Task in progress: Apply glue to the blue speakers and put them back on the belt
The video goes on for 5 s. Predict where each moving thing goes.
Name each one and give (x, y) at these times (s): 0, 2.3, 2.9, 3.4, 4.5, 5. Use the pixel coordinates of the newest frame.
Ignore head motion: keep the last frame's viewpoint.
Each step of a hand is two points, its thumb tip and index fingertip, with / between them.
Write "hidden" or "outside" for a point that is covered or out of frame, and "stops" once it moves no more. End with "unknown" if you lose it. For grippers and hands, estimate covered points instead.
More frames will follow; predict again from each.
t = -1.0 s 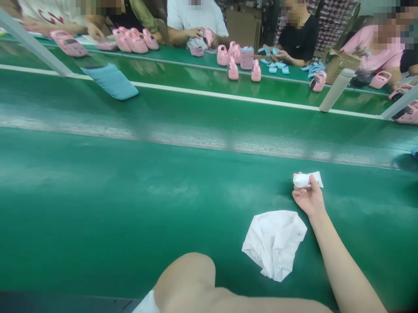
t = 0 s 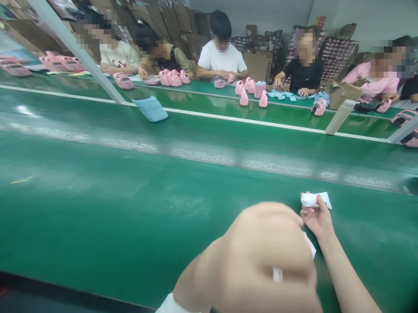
left hand: (298, 238)/(291, 280) (322, 211)/(318, 208) (298, 195)/(296, 178) (294, 226)/(281, 180) (303, 236)/(301, 204) (311, 242)/(310, 213)

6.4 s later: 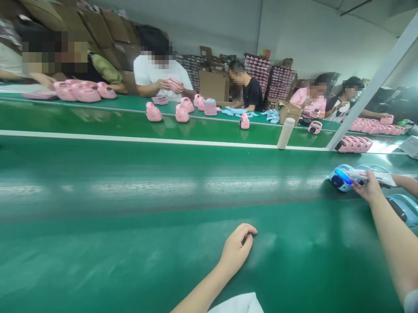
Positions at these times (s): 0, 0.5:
blue speaker with handle: (325, 194) (305, 200)
left hand: (249, 236)/(256, 237) (254, 230)/(258, 218)

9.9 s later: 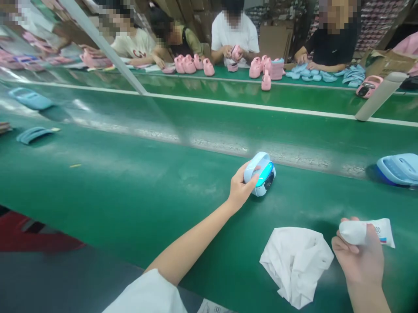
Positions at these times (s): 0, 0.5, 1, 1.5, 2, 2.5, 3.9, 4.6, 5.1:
white glue tube: (366, 232) (345, 229) (344, 227) (348, 227) (347, 228) (345, 228) (350, 229) (359, 232) (368, 230)
blue speaker with handle: (261, 175) (262, 176) (263, 176) (263, 177) (261, 171) (256, 136) (243, 141) stops
blue speaker with handle: (399, 170) (399, 170) (399, 170) (399, 170) (399, 170) (399, 170) (376, 167) (318, 192) (309, 187)
left hand: (257, 174)/(260, 168) (260, 179)/(262, 172) (261, 179)/(263, 172) (261, 180)/(263, 172) (256, 164)/(256, 157) (257, 134)/(254, 131) (336, 168)/(346, 165) (304, 172)/(294, 179) (299, 191)/(296, 178)
right hand: (364, 223)/(356, 222) (350, 221)/(339, 219) (349, 219)/(339, 218) (354, 221)/(342, 219) (354, 221)/(342, 219) (353, 223)/(339, 219) (365, 227)/(342, 219) (371, 228)/(349, 218) (375, 222)/(355, 216)

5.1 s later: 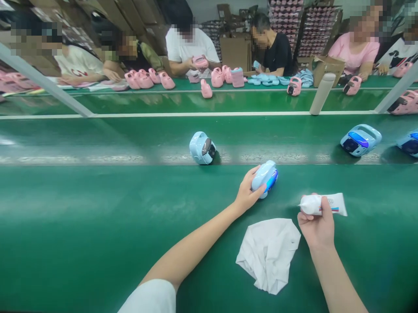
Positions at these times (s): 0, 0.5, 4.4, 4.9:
white glue tube: (323, 204) (351, 237) (304, 264) (302, 268)
blue speaker with handle: (265, 179) (267, 195) (256, 191) (256, 192)
left hand: (266, 186)/(264, 174) (252, 181)/(261, 189) (259, 176)/(266, 171) (259, 175)/(266, 172)
right hand: (324, 196)/(314, 196) (330, 220)/(334, 210) (301, 267)/(306, 247) (293, 260)/(298, 262)

